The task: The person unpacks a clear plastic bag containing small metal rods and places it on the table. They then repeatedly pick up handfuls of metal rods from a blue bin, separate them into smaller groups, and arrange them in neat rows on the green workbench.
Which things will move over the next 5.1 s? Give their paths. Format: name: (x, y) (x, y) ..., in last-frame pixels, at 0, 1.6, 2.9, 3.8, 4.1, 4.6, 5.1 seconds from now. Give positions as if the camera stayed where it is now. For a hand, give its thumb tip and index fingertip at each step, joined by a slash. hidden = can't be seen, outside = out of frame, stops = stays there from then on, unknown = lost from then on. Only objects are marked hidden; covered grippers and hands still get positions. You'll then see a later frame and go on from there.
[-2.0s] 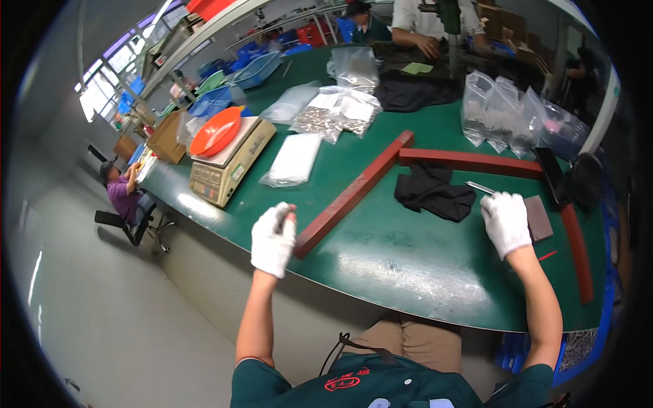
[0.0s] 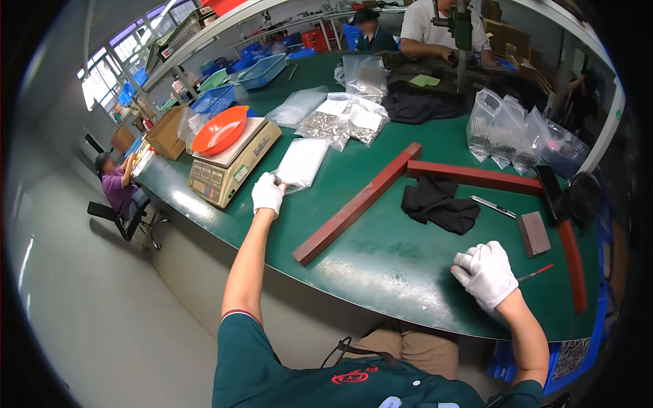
clear plastic zip bag: hidden (427, 234) (452, 251) (456, 245) (454, 240) (461, 227) (457, 276)
clear plastic zip bag: hidden (406, 193) (454, 219) (443, 221) (442, 211) (429, 240) (417, 233)
left hand: (284, 183)/(276, 183) (360, 178)/(351, 167) (449, 256)/(446, 243) (437, 273)/(434, 266) (444, 270)/(448, 264) (461, 281)/(463, 274) (445, 269)/(451, 248)
right hand: (455, 271)/(461, 265) (454, 223)/(452, 229) (454, 248)/(448, 252) (449, 274)/(454, 273) (453, 270)/(458, 269) (479, 258)/(481, 255) (464, 266)/(470, 261)

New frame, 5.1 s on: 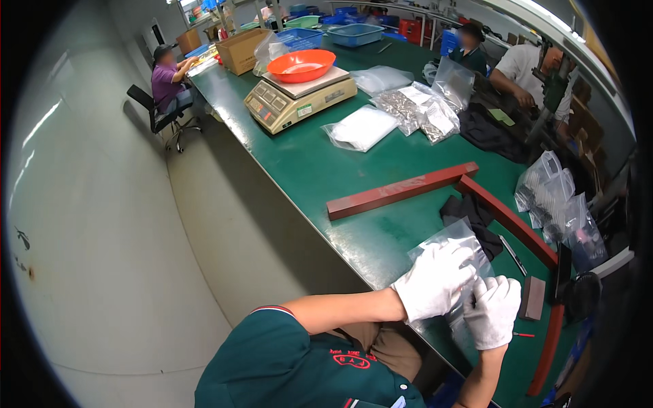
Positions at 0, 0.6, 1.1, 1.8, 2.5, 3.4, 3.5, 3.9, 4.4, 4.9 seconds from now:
clear plastic zip bag: (464, 296) (457, 303) (458, 298) (521, 247) (450, 273) (480, 297) (482, 294) (471, 283) (444, 288) (439, 287)
clear plastic zip bag: (449, 240) (442, 233) (456, 233) (517, 218) (437, 207) (451, 214) stops
left hand: (458, 284)/(474, 267) (468, 275)/(473, 259) (464, 264)/(466, 253) (449, 219)/(449, 213) (407, 243)/(403, 212) (447, 324)/(471, 320) (446, 327)/(471, 319) (437, 334)/(445, 314) (415, 331)/(416, 317) (418, 331)/(416, 318)
right hand: (473, 291)/(480, 289) (486, 279)/(494, 263) (487, 280)/(486, 271) (559, 286)/(580, 270) (480, 282)/(494, 274) (457, 331)/(455, 328) (460, 330)/(459, 326) (453, 324)/(454, 323) (440, 324)/(440, 323) (436, 325)/(437, 323)

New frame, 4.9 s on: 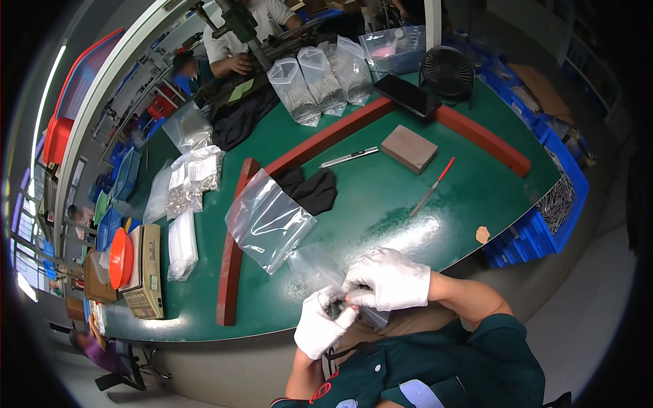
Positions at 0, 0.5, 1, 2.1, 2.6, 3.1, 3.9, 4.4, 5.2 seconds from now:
clear plastic zip bag: (321, 273) (296, 294) (294, 283) (309, 279) (320, 247) (347, 226) (382, 230) (370, 258) (365, 249)
clear plastic zip bag: (268, 220) (268, 220) (268, 220) (268, 220) (268, 220) (268, 220) (268, 220) (265, 223) (274, 241)
left hand: (359, 307)/(346, 302) (349, 297)/(344, 298) (350, 304)/(347, 304) (286, 279)/(279, 271) (269, 290)/(262, 279) (333, 267)/(330, 254) (422, 304)/(431, 280) (285, 263)/(272, 252) (311, 283)/(311, 275)
right hand: (351, 300)/(356, 292) (358, 304)/(366, 291) (360, 306)/(358, 300) (336, 265)/(325, 248) (375, 231)/(364, 207) (388, 283)/(382, 260) (319, 234)/(356, 175) (340, 306)/(318, 243) (321, 280)/(307, 228)

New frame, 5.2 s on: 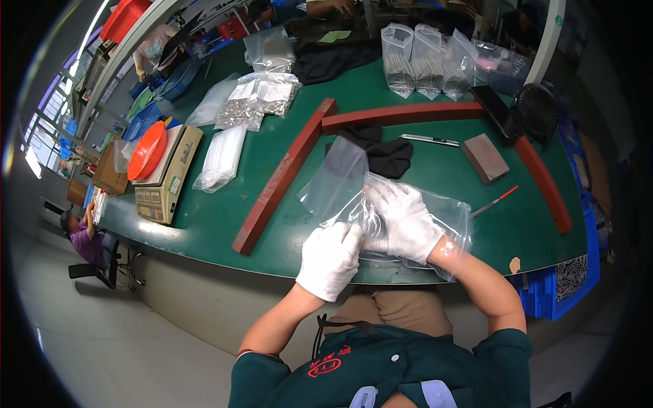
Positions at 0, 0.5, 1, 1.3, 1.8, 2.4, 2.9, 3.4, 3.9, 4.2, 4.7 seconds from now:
clear plastic zip bag: (418, 230) (431, 221) (442, 205) (413, 211) (423, 210) (446, 204) (454, 186) (444, 188) (466, 178) (463, 189) (464, 184)
clear plastic zip bag: (337, 186) (367, 179) (369, 147) (350, 190) (391, 160) (415, 138) (436, 126) (429, 130) (475, 164) (478, 183) (483, 176)
left hand: (354, 242)/(360, 234) (379, 234)/(386, 223) (400, 223)/(406, 215) (394, 226)/(399, 219) (401, 228)/(368, 188) (422, 218)/(417, 199) (420, 218)/(438, 194) (433, 208)/(441, 194) (447, 243)/(449, 242) (448, 262)/(460, 259) (457, 262)/(443, 243)
right hand: (364, 243)/(371, 187) (369, 211)/(389, 173) (384, 199)/(394, 160) (369, 216)/(361, 184) (375, 198)/(396, 154) (426, 157)/(416, 143) (460, 154)/(429, 135) (445, 152)/(416, 139) (478, 131)/(436, 118) (440, 145)/(429, 129) (424, 165)/(486, 120)

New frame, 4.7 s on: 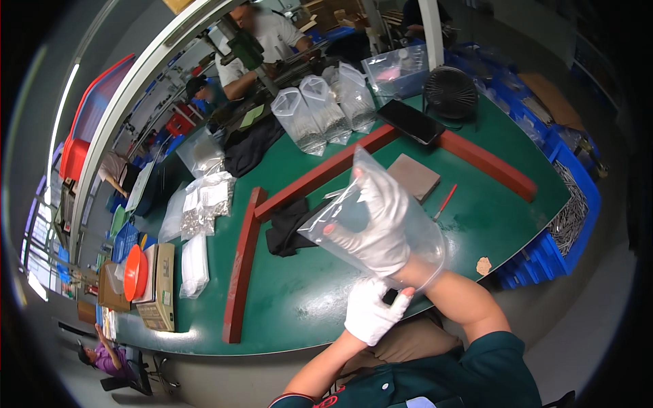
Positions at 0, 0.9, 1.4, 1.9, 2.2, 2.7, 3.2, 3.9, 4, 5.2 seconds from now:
clear plastic zip bag: (380, 226) (388, 238) (362, 234) (371, 236) (365, 244) (369, 252) (350, 257) (293, 255) (295, 256) (313, 291)
clear plastic zip bag: (375, 224) (385, 236) (359, 234) (368, 235) (362, 243) (366, 251) (347, 257) (290, 255) (292, 256) (310, 292)
left hand: (413, 293)/(394, 281) (427, 296)/(412, 310) (355, 268)/(350, 271) (364, 296)/(342, 291) (331, 257)/(316, 258) (329, 252)/(324, 256) (313, 273)/(305, 268) (235, 260)/(235, 263) (236, 261)/(235, 263) (260, 262)/(264, 270)
right hand: (322, 236)/(363, 163) (322, 233)/(363, 180) (313, 259)/(336, 179) (313, 259)/(334, 190) (317, 258)/(328, 207) (313, 280)/(315, 220) (312, 297)/(303, 238) (389, 242)/(401, 189) (387, 244)/(398, 187) (370, 259)/(368, 252)

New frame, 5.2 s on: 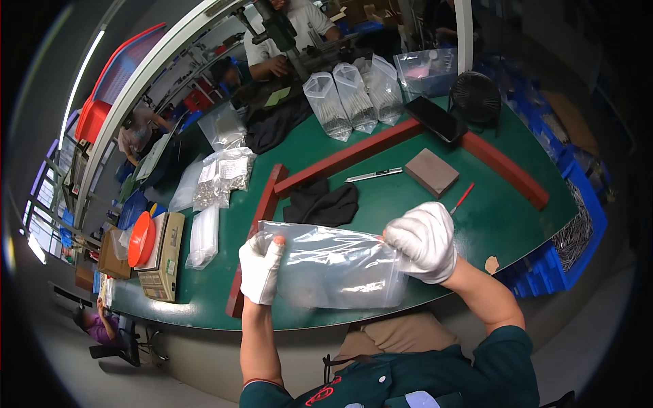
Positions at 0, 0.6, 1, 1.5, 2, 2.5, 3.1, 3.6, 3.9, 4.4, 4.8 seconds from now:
clear plastic zip bag: (332, 267) (338, 262) (348, 233) (322, 173) (316, 165) (294, 176) (238, 226) (246, 225) stops
clear plastic zip bag: (329, 267) (335, 262) (345, 232) (319, 171) (315, 163) (293, 174) (238, 226) (246, 225) stops
thin file with red handle: (455, 207) (455, 207) (455, 207) (455, 207) (455, 207) (455, 207) (455, 207) (455, 207) (452, 212) (438, 219) (373, 197)
left hand: (281, 233)/(282, 243) (289, 232)/(289, 233) (295, 238)/(292, 236) (369, 255)/(322, 208) (316, 226)/(304, 215) (276, 237)/(276, 229) (225, 245)/(217, 241) (243, 252)/(228, 248) (241, 264)/(218, 255) (270, 299)/(261, 293) (282, 293)/(275, 287)
right hand: (391, 241)/(391, 233) (391, 237)/(396, 228) (403, 216)/(405, 203) (376, 171)/(385, 168) (364, 180)/(375, 172) (344, 199)/(349, 191) (261, 201)/(261, 199) (339, 252)/(340, 239) (457, 235)/(447, 229) (452, 219)/(456, 221) (392, 192)/(397, 193)

